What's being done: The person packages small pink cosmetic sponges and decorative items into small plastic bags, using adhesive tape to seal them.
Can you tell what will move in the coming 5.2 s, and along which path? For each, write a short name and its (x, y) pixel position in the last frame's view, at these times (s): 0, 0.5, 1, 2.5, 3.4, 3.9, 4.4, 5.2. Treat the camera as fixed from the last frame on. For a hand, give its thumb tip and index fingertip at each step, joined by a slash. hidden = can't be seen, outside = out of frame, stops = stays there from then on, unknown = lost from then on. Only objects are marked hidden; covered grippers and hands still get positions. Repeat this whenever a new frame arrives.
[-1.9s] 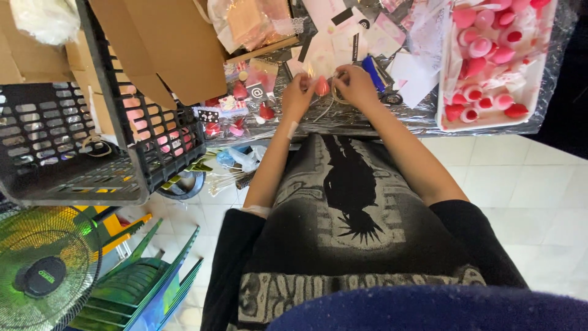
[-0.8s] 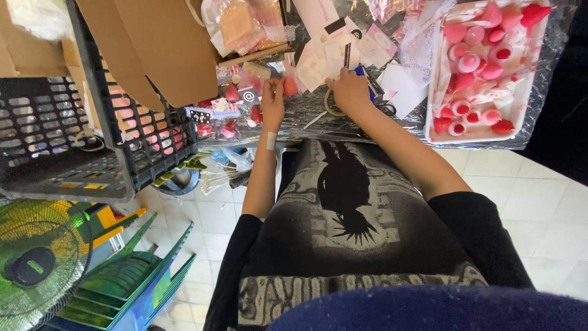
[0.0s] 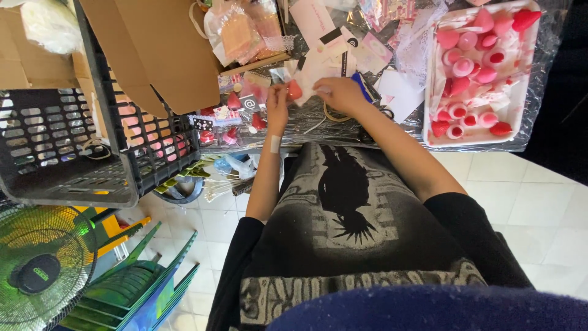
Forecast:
clear plastic bag with pink sponge: (293, 86) (298, 93) (326, 99) (326, 101) (325, 97) (325, 99) (327, 101) (328, 104)
small pink and cream card: (373, 52) (373, 52) (373, 52) (373, 52) (343, 75) (328, 85) stops
left hand: (285, 88)/(286, 88) (291, 92)/(288, 86) (311, 97)/(312, 92) (313, 101)/(311, 96) (310, 94)/(309, 90) (309, 90)/(308, 87) (314, 92)/(310, 87) (314, 95)/(311, 84)
right hand: (316, 95)/(316, 89) (314, 91)/(323, 91) (335, 96)/(336, 95) (336, 98)/(338, 91) (352, 73)/(348, 60) (335, 84)/(329, 77) (334, 85)/(328, 78) (334, 89)/(329, 81)

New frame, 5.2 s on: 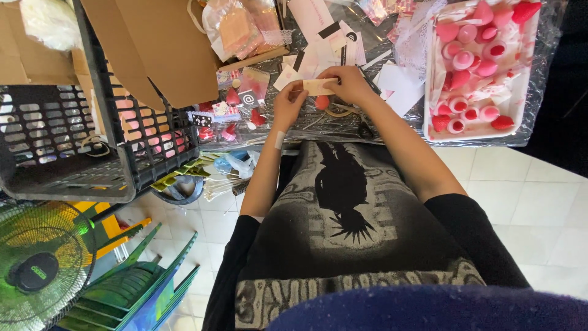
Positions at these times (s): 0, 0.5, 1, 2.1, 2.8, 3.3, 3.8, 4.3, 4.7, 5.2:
clear plastic bag with pink sponge: (321, 101) (320, 98) (288, 90) (276, 82) (274, 76) (275, 66) (290, 71) (293, 71) stops
small pink and cream card: (320, 86) (355, 54) (377, 34) stops
pink backing card with black stripe: (316, 61) (316, 61) (316, 61) (326, 30) (314, 29) (299, 40) (309, 44) (320, 30) (305, 13) (297, 18)
left hand: (306, 92)/(303, 82) (313, 102)/(314, 92) (276, 95)/(278, 92) (267, 75)/(271, 77) (261, 70)/(266, 71) (259, 60)/(264, 60) (275, 66)/(281, 63) (282, 67)/(289, 66) (285, 64)/(292, 63) (283, 61)/(290, 62)
right hand: (325, 86)/(320, 78) (363, 58)/(365, 46) (338, 69)/(333, 60) (318, 52)/(320, 22) (307, 36)/(309, 30) (316, 51)/(318, 46) (321, 55)/(319, 54) (322, 50)/(328, 38) (317, 22)/(314, 23) (307, 30)/(304, 29)

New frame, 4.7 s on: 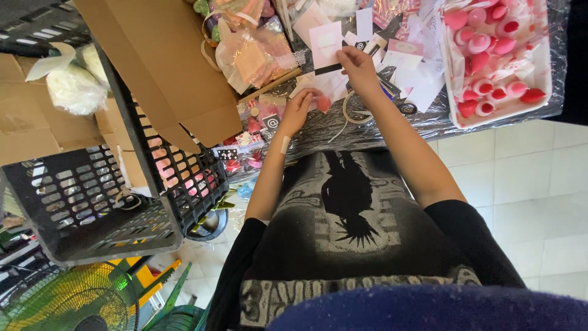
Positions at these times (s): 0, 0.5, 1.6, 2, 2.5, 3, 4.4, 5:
clear plastic bag with pink sponge: (322, 98) (320, 98) (319, 96) (320, 94) (320, 95) (320, 97) (313, 95) (312, 87)
pink backing card with black stripe: (326, 48) (318, 53) (324, 61) (321, 65) (319, 76) (317, 83) (310, 84) (312, 79)
left hand: (311, 95)/(317, 93) (310, 94)/(316, 93) (304, 87)/(314, 91) (309, 88)/(316, 86) (309, 88)/(310, 85) (308, 88)/(308, 83) (298, 86)/(302, 81) (313, 104)/(313, 93)
right hand: (338, 53)/(335, 54) (329, 62)/(325, 61) (334, 67)/(334, 61) (331, 67)/(332, 63) (326, 64)/(327, 55) (328, 74)/(327, 71) (320, 84)/(324, 63) (324, 81)/(323, 74)

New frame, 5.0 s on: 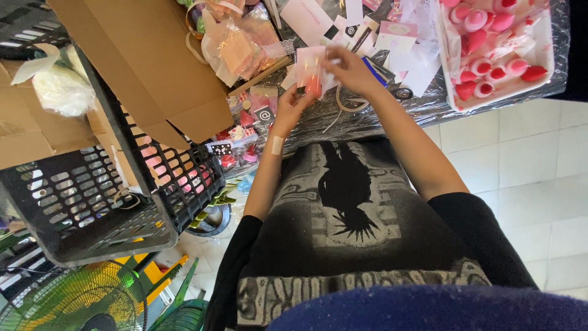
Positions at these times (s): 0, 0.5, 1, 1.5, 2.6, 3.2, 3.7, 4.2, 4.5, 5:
pink backing card with black stripe: (309, 69) (311, 70) (310, 71) (311, 68) (305, 71) (304, 66) (306, 68) (305, 71) (315, 81) (315, 82)
left hand: (311, 94)/(311, 83) (312, 95)/(309, 83) (310, 96)/(303, 78) (303, 92)/(297, 76) (302, 90)/(289, 70) (292, 85)/(287, 76) (288, 83)/(285, 72) (281, 82)/(287, 75) (294, 90)/(296, 81) (301, 92)/(300, 83)
right hand: (321, 70)/(320, 63) (322, 53)/(324, 50) (322, 56)/(326, 54) (324, 52)/(325, 48) (316, 71)/(320, 69) (320, 61)/(319, 39) (320, 68)/(328, 51) (322, 76)/(320, 67) (323, 109)/(313, 106) (316, 92)/(314, 82)

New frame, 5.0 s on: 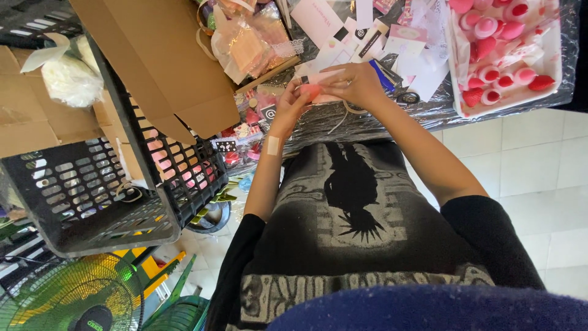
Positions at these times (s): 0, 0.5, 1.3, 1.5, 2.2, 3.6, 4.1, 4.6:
clear plastic bag with pink sponge: (318, 86) (318, 86) (319, 83) (319, 85) (316, 80) (324, 92) (324, 101) (321, 100)
pink backing card with black stripe: (322, 81) (322, 80) (323, 80) (322, 82) (317, 77) (324, 85) (327, 96) (324, 95)
left hand: (307, 91)/(307, 82) (305, 90)/(305, 80) (302, 88)/(305, 78) (301, 88)/(303, 77) (300, 89)/(302, 80) (316, 99)/(318, 94) (314, 100)/(317, 90) (312, 97)/(313, 83)
right hand: (323, 91)/(321, 81) (324, 94)/(322, 82) (332, 87)/(329, 77) (341, 77)/(353, 66) (344, 69)/(337, 67) (337, 96)/(339, 73) (344, 90)/(336, 84) (334, 102)/(331, 95)

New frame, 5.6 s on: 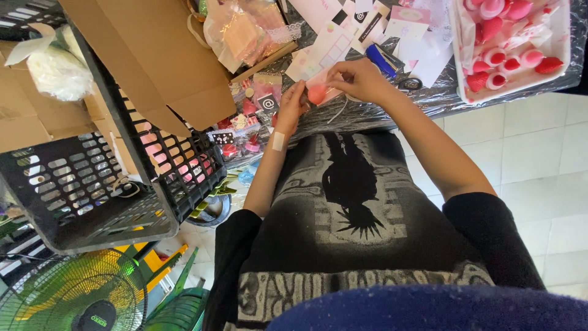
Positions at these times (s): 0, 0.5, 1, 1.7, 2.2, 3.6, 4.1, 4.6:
clear plastic bag with pink sponge: (319, 88) (316, 78) (313, 75) (316, 74) (316, 70) (323, 82) stops
pink backing card with black stripe: (322, 85) (318, 74) (312, 71) (314, 70) (314, 66) (325, 79) stops
left hand: (300, 82)/(306, 92) (300, 87)/(304, 79) (310, 89)/(300, 72) (307, 79)/(307, 78) (304, 75)/(306, 68) (300, 87)/(305, 67) (312, 89)/(311, 72) (314, 90)/(312, 76)
right hand: (329, 86)/(331, 79) (334, 71)/(338, 56) (331, 69)/(332, 54) (327, 79)/(328, 67) (329, 73)/(329, 65) (332, 89)/(331, 80) (330, 87)/(336, 82) (329, 92)/(330, 80)

